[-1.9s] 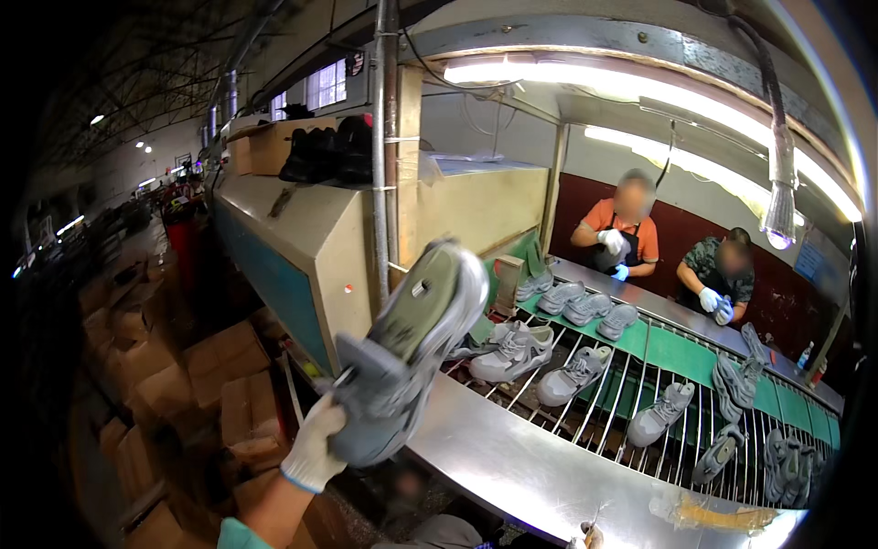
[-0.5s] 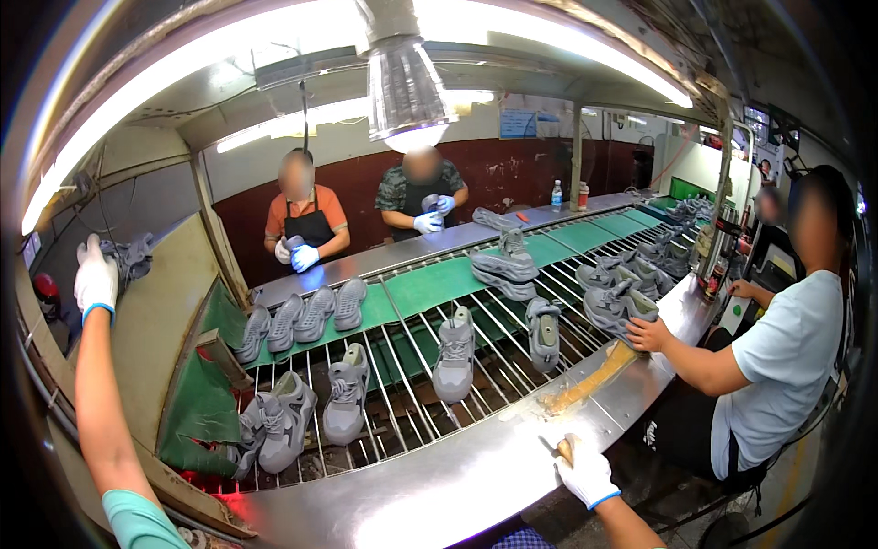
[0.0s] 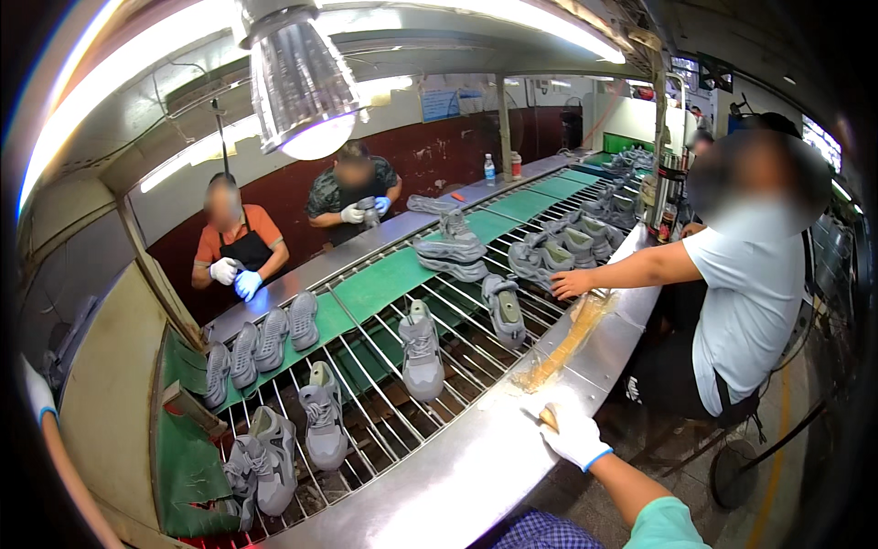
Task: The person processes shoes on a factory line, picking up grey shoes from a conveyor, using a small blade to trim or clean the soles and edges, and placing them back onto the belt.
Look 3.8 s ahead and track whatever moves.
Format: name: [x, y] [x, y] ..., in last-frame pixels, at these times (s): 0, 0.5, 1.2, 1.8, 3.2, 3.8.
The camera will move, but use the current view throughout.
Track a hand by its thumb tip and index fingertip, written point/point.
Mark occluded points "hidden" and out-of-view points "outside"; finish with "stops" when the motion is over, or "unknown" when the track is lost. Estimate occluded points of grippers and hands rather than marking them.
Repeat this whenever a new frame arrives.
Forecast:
grey rubber sole: [449, 251] [449, 251] [449, 251] [449, 251] [449, 396] outside
grey rubber sole: [454, 269] [454, 269] [454, 269] [454, 269] [318, 445] outside
right hand: [545, 427]/[550, 410] [506, 444]/[514, 412] [523, 302]/[533, 284] [478, 241]/[499, 243] [510, 412]/[488, 402] [439, 492]/[442, 465]

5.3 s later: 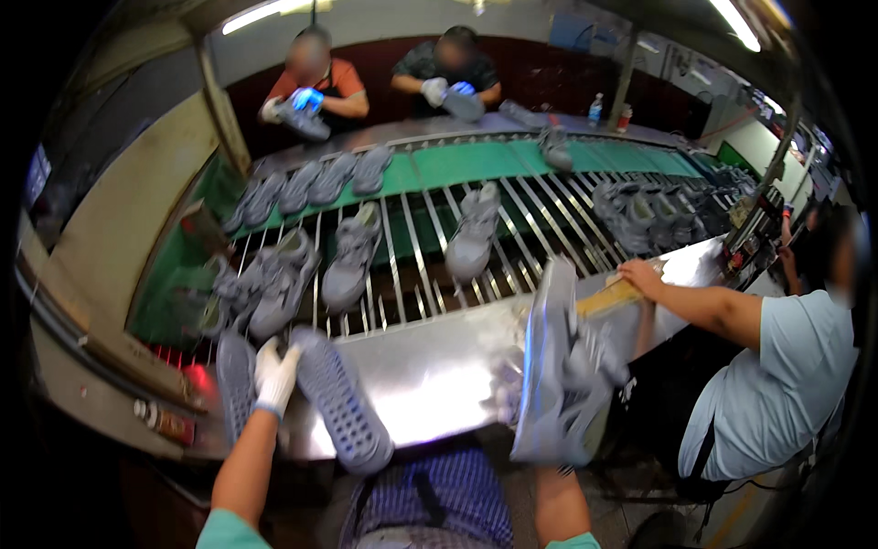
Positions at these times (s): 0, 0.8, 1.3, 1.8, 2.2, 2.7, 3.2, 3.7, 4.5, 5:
grey sneaker upper on a green last: [562, 371] [459, 508] [450, 511] [439, 511] [489, 502] [487, 503] [483, 499] [404, 484] [349, 500] [350, 510]
grey rubber sole: [340, 401] [386, 476] [386, 469] [396, 462] [421, 469] [437, 470] [423, 472] [355, 464] [369, 460] [388, 483]
left hand: [299, 350]/[280, 340] [395, 463]/[408, 431] [412, 506]/[412, 438] [408, 505]/[415, 442] [425, 494]/[434, 435] [426, 496]/[446, 450] [423, 515]/[406, 443] [345, 406]/[373, 393] [328, 419]/[345, 415] [354, 429]/[357, 429]
right hand: [555, 378]/[531, 356] [464, 459]/[431, 454] [468, 487]/[440, 481] [462, 485]/[435, 476] [512, 460]/[488, 448] [512, 455]/[490, 431] [496, 457]/[459, 435] [417, 465]/[416, 461] [374, 448]/[360, 418] [401, 513]/[396, 450]

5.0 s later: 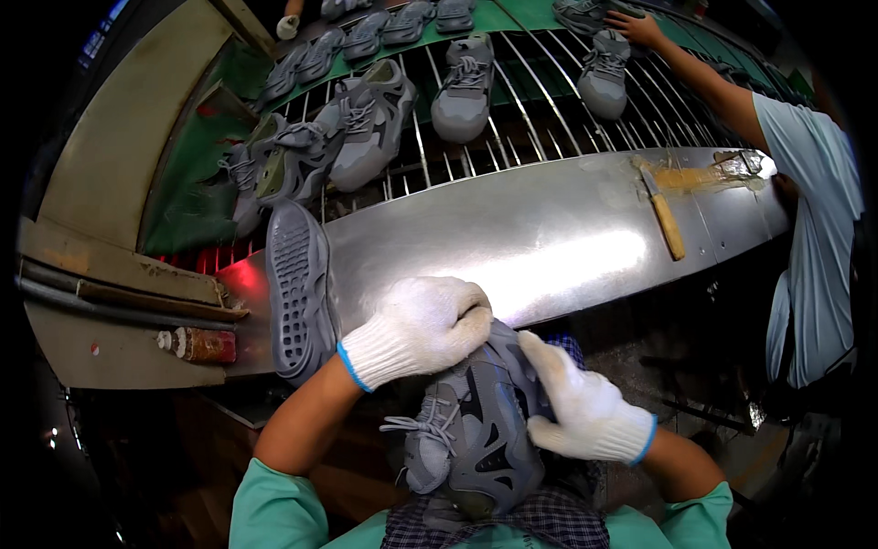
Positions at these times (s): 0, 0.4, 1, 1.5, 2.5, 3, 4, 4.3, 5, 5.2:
grey sneaker upper on a green last: [469, 428] [471, 429] [462, 422] [453, 409] [442, 439] [432, 457] [560, 431] [624, 403] [461, 395] [479, 402]
grey rubber sole: [528, 384] [536, 395] [511, 377] [516, 386] [509, 421] [501, 443] [548, 345] [596, 325] [504, 385] [520, 404]
left hand: [474, 309]/[471, 308] [477, 303]/[466, 306] [471, 287]/[455, 299] [391, 280]/[414, 279] [404, 312]/[431, 311] [403, 335]/[426, 325] [426, 394]/[485, 371] [490, 453]/[539, 382] [439, 414]/[463, 324] [469, 429]/[483, 352]
right hand: [534, 423]/[527, 335] [510, 355]/[503, 299] [516, 405]/[493, 351] [516, 397]/[495, 337] [472, 335]/[472, 341] [467, 373]/[483, 368] [727, 411]/[702, 326] [762, 368]/[734, 282] [556, 371]/[516, 348] [478, 356]/[478, 288]

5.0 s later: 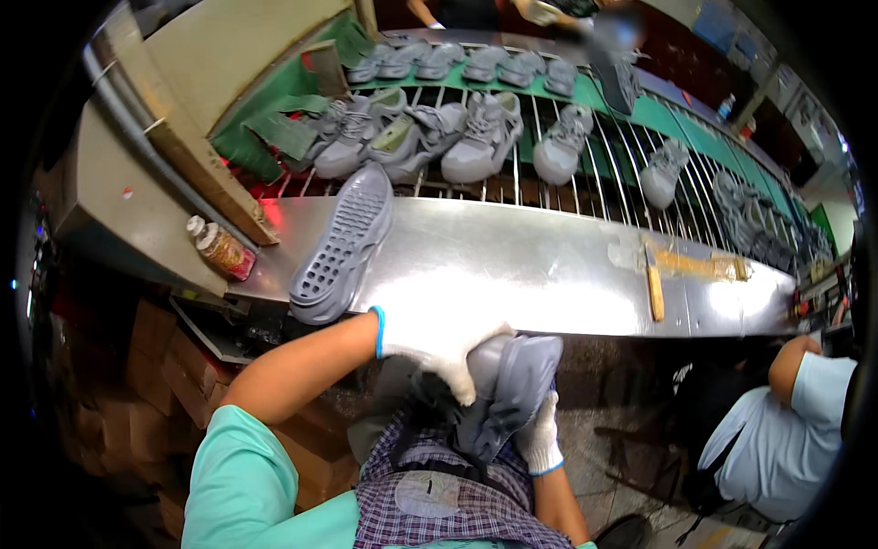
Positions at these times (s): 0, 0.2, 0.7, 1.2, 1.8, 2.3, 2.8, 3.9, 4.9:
grey sneaker upper on a green last: [480, 391] [504, 395] [447, 388] [502, 365] [505, 362] [504, 378] [501, 371] [504, 299] [499, 277]
grey rubber sole: [521, 388] [539, 403] [514, 440] [497, 440] [511, 411] [513, 418] [512, 411] [522, 254] [514, 237]
small knife with wooden handle: [654, 285] [654, 285] [654, 285] [654, 285] [654, 285] [654, 285] [654, 285] [552, 283] [611, 273]
left hand: [472, 394]/[506, 323] [492, 417]/[514, 353] [449, 343]/[456, 334] [482, 481]/[482, 415] [509, 439]/[494, 384] [520, 420]/[493, 374] [492, 325]/[502, 305] [460, 324]/[480, 233] [466, 310]/[474, 218]
right hand: [565, 388]/[527, 367] [537, 337]/[534, 292] [553, 465]/[546, 436] [495, 478]/[519, 408] [514, 452]/[532, 374] [537, 451]/[527, 413] [501, 452]/[501, 397] [551, 294]/[572, 292] [577, 275]/[583, 275]

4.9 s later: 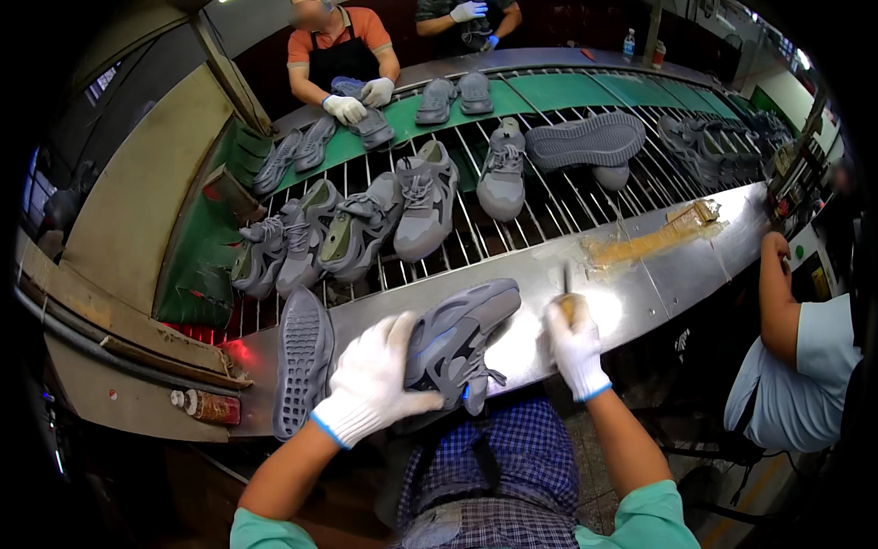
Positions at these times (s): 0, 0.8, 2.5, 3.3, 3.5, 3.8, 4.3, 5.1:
grey sneaker upper on a green last: [453, 357] [442, 354] [414, 368] [417, 378] [402, 372] [410, 370] [418, 364] [420, 367]
grey rubber sole: [453, 313] [461, 279] [419, 316] [421, 335] [412, 325] [415, 319] [430, 309] [440, 312]
small knife with wooden handle: [567, 299] [579, 296] [482, 334] [466, 340] [425, 344] [453, 334] [470, 336] [496, 315]
left hand: [434, 397]/[407, 312] [486, 323]/[455, 260] [415, 371]/[392, 326] [411, 380]/[396, 332] [403, 372]/[385, 328] [408, 367]/[390, 317] [433, 365]/[406, 285] [451, 347]/[426, 284]
right hand: [533, 317]/[540, 311] [559, 301]/[557, 294] [483, 344]/[496, 338] [460, 351]/[479, 342] [433, 349]/[446, 363] [460, 350]/[481, 331] [473, 344]/[489, 334] [499, 321]/[503, 328]

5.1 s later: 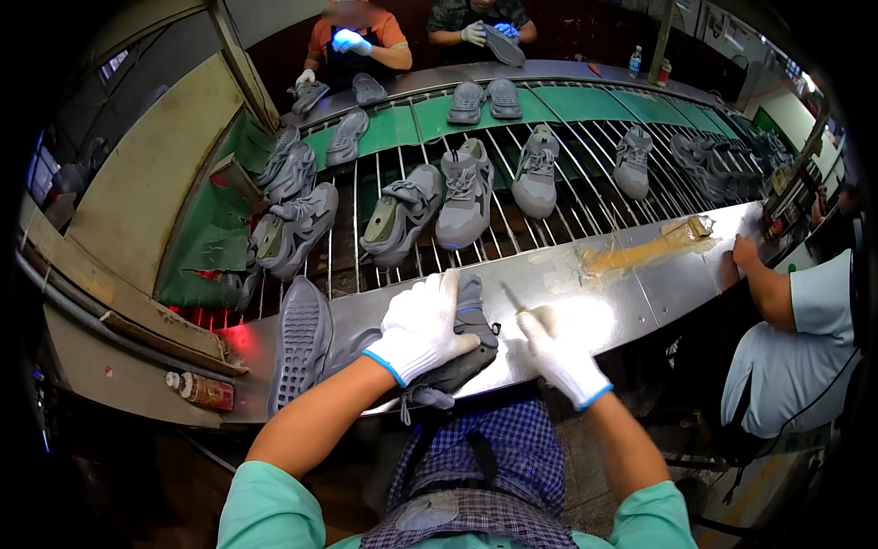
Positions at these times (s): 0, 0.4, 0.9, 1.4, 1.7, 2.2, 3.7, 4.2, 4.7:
grey sneaker upper on a green last: [439, 360] [439, 363] [406, 372] [407, 374] [403, 372] [395, 374] [407, 382] [346, 417] [576, 182]
grey rubber sole: [464, 305] [462, 308] [399, 331] [405, 332] [405, 332] [407, 331] [402, 343] [384, 408] [608, 183]
small knife with wooden handle: [523, 310] [488, 339] [463, 336] [419, 345] [405, 349] [387, 358] [550, 302] stops
left hand: [472, 341]/[451, 275] [466, 352]/[454, 286] [384, 361]/[366, 288] [388, 372]/[380, 319] [384, 368]/[376, 318] [381, 369]/[375, 317] [373, 379]/[367, 346] [362, 322]/[355, 289] [388, 375]/[380, 356]
right hand: [523, 318]/[524, 326] [489, 348]/[490, 361] [473, 346]/[493, 338] [437, 354]/[460, 348] [426, 364]/[446, 350] [405, 370]/[423, 353] [453, 348]/[452, 338] [390, 417]/[386, 396] [627, 195]/[603, 202]

